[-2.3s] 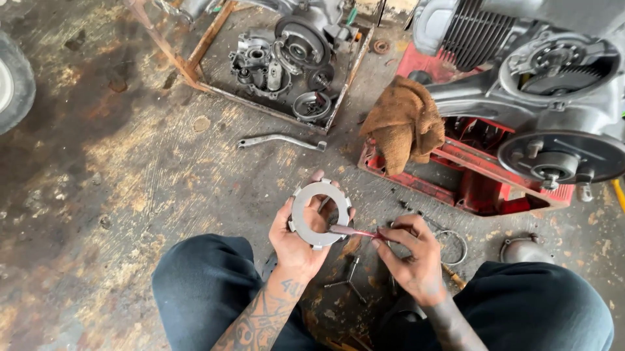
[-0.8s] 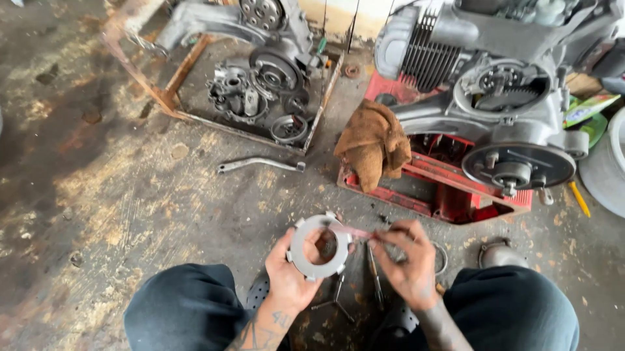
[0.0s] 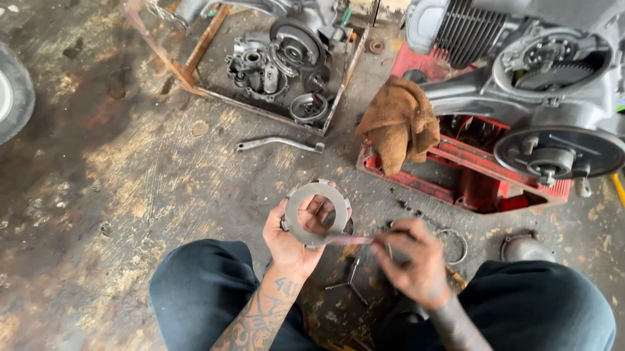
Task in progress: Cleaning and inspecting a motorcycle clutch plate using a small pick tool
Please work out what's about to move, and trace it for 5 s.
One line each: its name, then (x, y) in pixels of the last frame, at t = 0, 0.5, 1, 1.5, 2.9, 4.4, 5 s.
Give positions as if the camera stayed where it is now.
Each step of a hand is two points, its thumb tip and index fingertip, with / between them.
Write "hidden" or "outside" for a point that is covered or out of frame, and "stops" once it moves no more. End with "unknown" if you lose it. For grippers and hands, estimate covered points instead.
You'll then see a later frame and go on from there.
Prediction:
ring-shaped tabbed clutch plate: (316, 214) (319, 215) (343, 237) (351, 222) (386, 214) (376, 168) (351, 165)
small red-handled brush: (355, 240) (339, 252) (358, 235) (391, 234) (408, 200) (394, 206) (404, 188)
left hand: (284, 202)/(322, 184) (293, 201)/(320, 175) (322, 214)/(358, 196) (324, 201)/(353, 184) (359, 248)/(397, 184) (364, 204)/(369, 137) (336, 204)/(346, 129)
right hand: (375, 249)/(377, 238) (357, 261)/(359, 248) (371, 245)/(379, 233) (383, 255)/(384, 223) (417, 219)/(420, 215) (404, 217)/(406, 210) (417, 206)/(419, 202)

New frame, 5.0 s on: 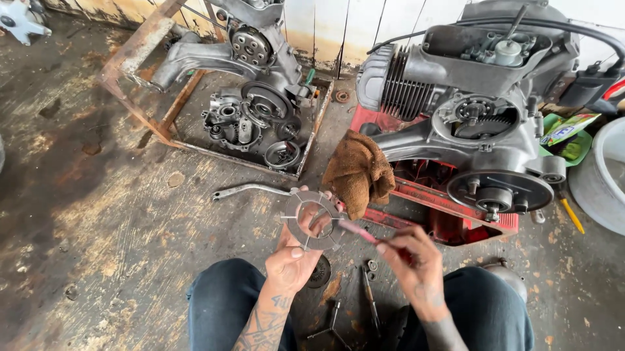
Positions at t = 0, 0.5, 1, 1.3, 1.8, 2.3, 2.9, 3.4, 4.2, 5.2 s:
ring-shaped tabbed clutch plate: (312, 219) (320, 223) (323, 228) (323, 231) (322, 232) (325, 238) (330, 252) (345, 267) (337, 246) (314, 240)
small red-handled brush: (366, 235) (372, 228) (392, 206) (376, 234) (369, 253) (375, 244) (385, 240) (366, 253) (358, 260) (364, 255)
left hand: (300, 257)/(307, 187) (315, 268)/(310, 189) (316, 274)/(314, 191) (305, 273)/(320, 198) (292, 255)/(330, 214) (288, 250)/(333, 219) (292, 250)/(346, 235) (311, 262)/(358, 250) (319, 263)/(338, 226) (293, 269)/(318, 219)
right hand: (378, 251)/(380, 247) (385, 244)/(389, 242) (403, 223)/(405, 221) (383, 244)/(385, 240) (380, 263)/(381, 255) (386, 256)/(392, 246) (392, 251)/(399, 242) (378, 265)/(380, 256) (368, 272)/(371, 263) (373, 265)/(374, 258)

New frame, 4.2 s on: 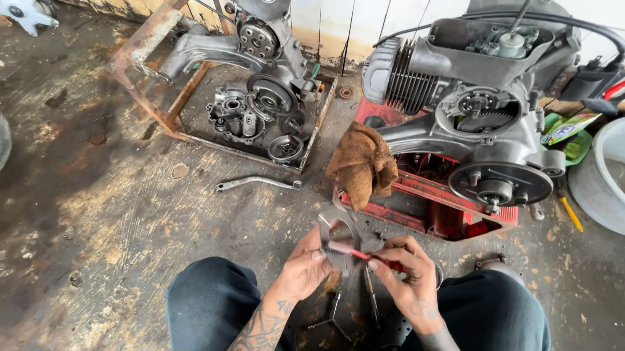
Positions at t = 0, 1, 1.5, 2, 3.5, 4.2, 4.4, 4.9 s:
ring-shaped tabbed clutch plate: (339, 240) (317, 233) (321, 243) (333, 255) (298, 224) (310, 234) (319, 237) (329, 246)
small red-handled brush: (359, 254) (365, 249) (368, 244) (377, 238) (352, 256) (355, 257) (363, 242) (372, 237)
left hand: (322, 257)/(340, 220) (296, 261)/(320, 213) (287, 261)/(327, 220) (298, 258)/(344, 238) (306, 259)/(279, 195) (284, 255)/(313, 209) (291, 256)/(319, 211) (293, 249)/(327, 240)
right hand: (370, 266)/(373, 257) (374, 259)/(375, 252) (376, 255)/(379, 245) (383, 248)/(386, 240) (362, 267)/(361, 261) (362, 267)/(364, 256) (371, 254)/(373, 242) (379, 247)/(383, 238)

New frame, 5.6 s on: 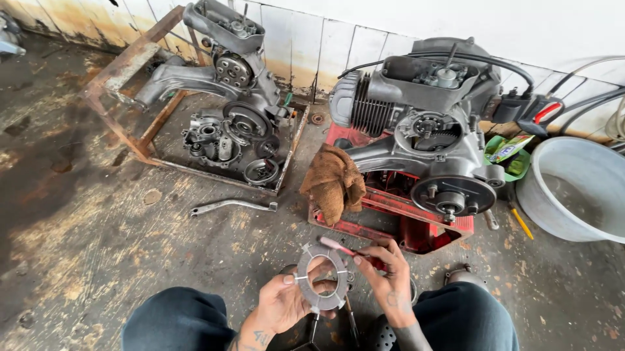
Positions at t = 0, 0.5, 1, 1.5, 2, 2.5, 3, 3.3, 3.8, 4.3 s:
ring-shaped tabbed clutch plate: (322, 277) (328, 277) (335, 286) (332, 280) (324, 278) (285, 243) (285, 247) (318, 268) (257, 258) (291, 303)
small red-handled brush: (349, 252) (340, 256) (338, 260) (336, 259) (333, 267) (362, 267) (457, 330) outside (431, 344) (426, 337)
left hand: (291, 278)/(332, 258) (303, 273)/(335, 256) (319, 283)/(341, 264) (317, 281)/(334, 257) (307, 282)/(330, 261) (276, 252)/(281, 227) (258, 246)/(291, 232) (297, 249)/(341, 256) (243, 235)/(278, 247) (284, 284)/(290, 285)
right hand: (356, 262)/(358, 256) (355, 267)/(356, 260) (358, 270)/(358, 266) (358, 270)/(359, 266) (346, 278)/(345, 274) (374, 287)/(374, 283) (458, 345)/outside outside (415, 315)/(417, 309) (332, 324)/(315, 308)

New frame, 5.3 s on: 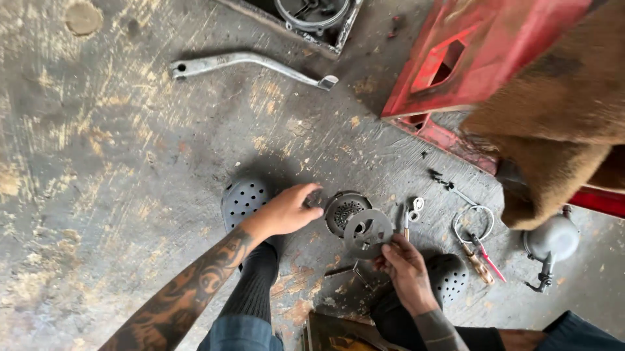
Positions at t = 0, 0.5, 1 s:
ring-shaped tabbed clutch plate: (368, 234) (353, 222) (352, 223)
left hand: (322, 212)/(319, 185) (324, 215)/(335, 209) (330, 220)/(333, 212)
right hand: (389, 251)/(384, 239) (368, 244)/(368, 233) (368, 245)/(368, 236)

